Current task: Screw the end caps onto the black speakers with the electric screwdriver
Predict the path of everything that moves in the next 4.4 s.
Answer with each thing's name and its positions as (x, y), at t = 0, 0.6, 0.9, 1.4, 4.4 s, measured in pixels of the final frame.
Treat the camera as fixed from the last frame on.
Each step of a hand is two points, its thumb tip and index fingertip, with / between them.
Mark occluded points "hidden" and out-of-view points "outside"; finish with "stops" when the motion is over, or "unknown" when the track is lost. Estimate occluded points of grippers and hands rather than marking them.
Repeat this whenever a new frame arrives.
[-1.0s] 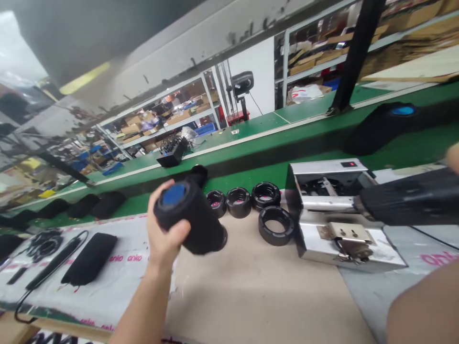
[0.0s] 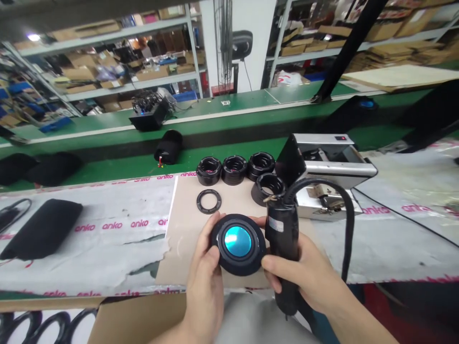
black electric screwdriver: (284, 253) (272, 212) (221, 195) (242, 189) (308, 196)
black cylindrical speaker: (238, 246) (221, 269) (212, 274) (214, 264) (235, 226)
black end cap ring: (209, 201) (209, 201) (209, 201) (224, 191) (260, 210)
left hand: (211, 245)/(215, 217) (243, 316)/(204, 230) (239, 317)/(196, 239) (232, 293)/(198, 231) (259, 254)/(209, 192)
right hand: (254, 254)/(250, 224) (239, 213)/(244, 198) (215, 210)/(214, 189) (219, 206)/(229, 187) (272, 225)/(271, 183)

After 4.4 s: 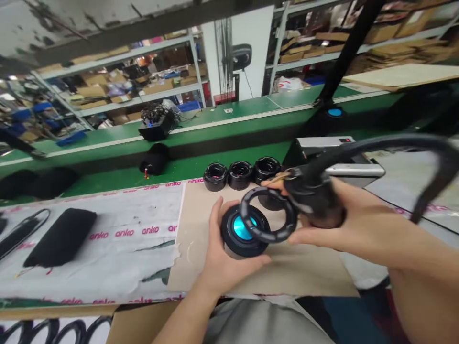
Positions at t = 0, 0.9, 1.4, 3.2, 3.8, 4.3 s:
black electric screwdriver: (316, 199) (286, 207) (273, 209) outside outside outside
black cylindrical speaker: (244, 230) (246, 232) (245, 230) (294, 228) (299, 234) (297, 233)
black end cap ring: (268, 214) (250, 228) (245, 228) (307, 223) (316, 231) (314, 230)
left hand: (270, 258)/(217, 197) (273, 262)/(217, 199) (275, 265)/(230, 201) (327, 255)/(290, 200) (322, 257)/(287, 204) (323, 258)/(288, 204)
right hand: (281, 228)/(277, 188) (263, 249)/(255, 206) (263, 250)/(247, 206) unknown

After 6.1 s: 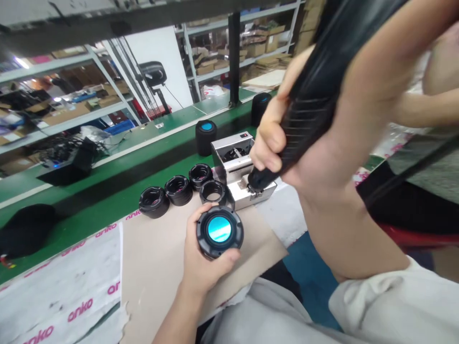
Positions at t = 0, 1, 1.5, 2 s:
black electric screwdriver: (316, 96) hidden hidden (290, 103)

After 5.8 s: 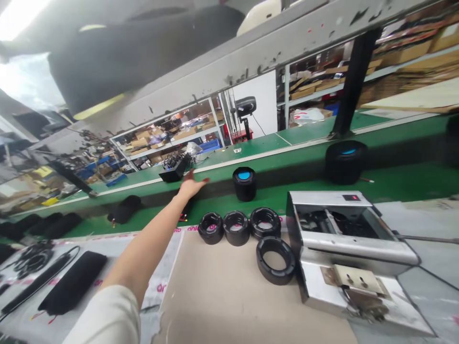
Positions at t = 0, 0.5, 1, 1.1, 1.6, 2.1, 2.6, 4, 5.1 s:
black electric screwdriver: hidden hidden hidden (363, 246) (264, 255) (253, 253) (255, 253) (245, 324) (290, 278)
black cylindrical speaker: (245, 183) (202, 161) (218, 319) (220, 319) (229, 317) (228, 325) (199, 330) outside outside
left hand: (211, 179)/(206, 173) (216, 174)/(177, 138) outside/(202, 268) outside/(207, 272) outside/(212, 276) outside/(207, 281) outside/(189, 287) outside/(186, 287) outside/(196, 291)

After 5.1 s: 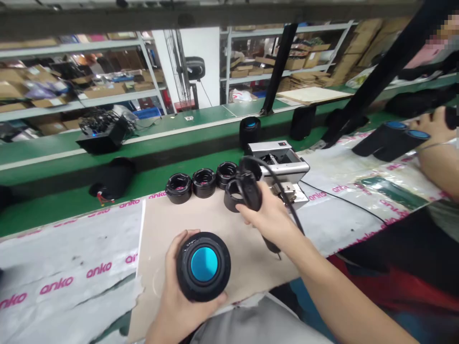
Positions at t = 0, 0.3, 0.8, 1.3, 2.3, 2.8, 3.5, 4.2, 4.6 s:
black electric screwdriver: (253, 199) (230, 192) (257, 209) (225, 232) (247, 204) (230, 228) (244, 222) (231, 220) (233, 222)
black cylindrical speaker: (204, 267) (203, 268) (198, 252) (190, 252) (193, 248) (196, 252) stops
black end cap ring: (236, 192) (232, 198) (211, 219) (189, 248) (205, 223) (198, 248) (203, 247) (197, 251) (199, 250)
left hand: (222, 286)/(184, 235) (208, 290)/(190, 234) (203, 291)/(188, 222) (202, 278)/(159, 236) (217, 274)/(163, 217) (225, 282)/(169, 215) (222, 284)/(170, 226) (225, 284)/(171, 217) (225, 284)/(176, 218)
right hand: (239, 203)/(244, 191) (232, 201)/(232, 191) (227, 227)/(227, 207) (224, 248)/(205, 239) (213, 249)/(211, 196) (215, 272)/(209, 223) (219, 267)/(209, 217) (214, 270)/(204, 214) (215, 266)/(208, 224)

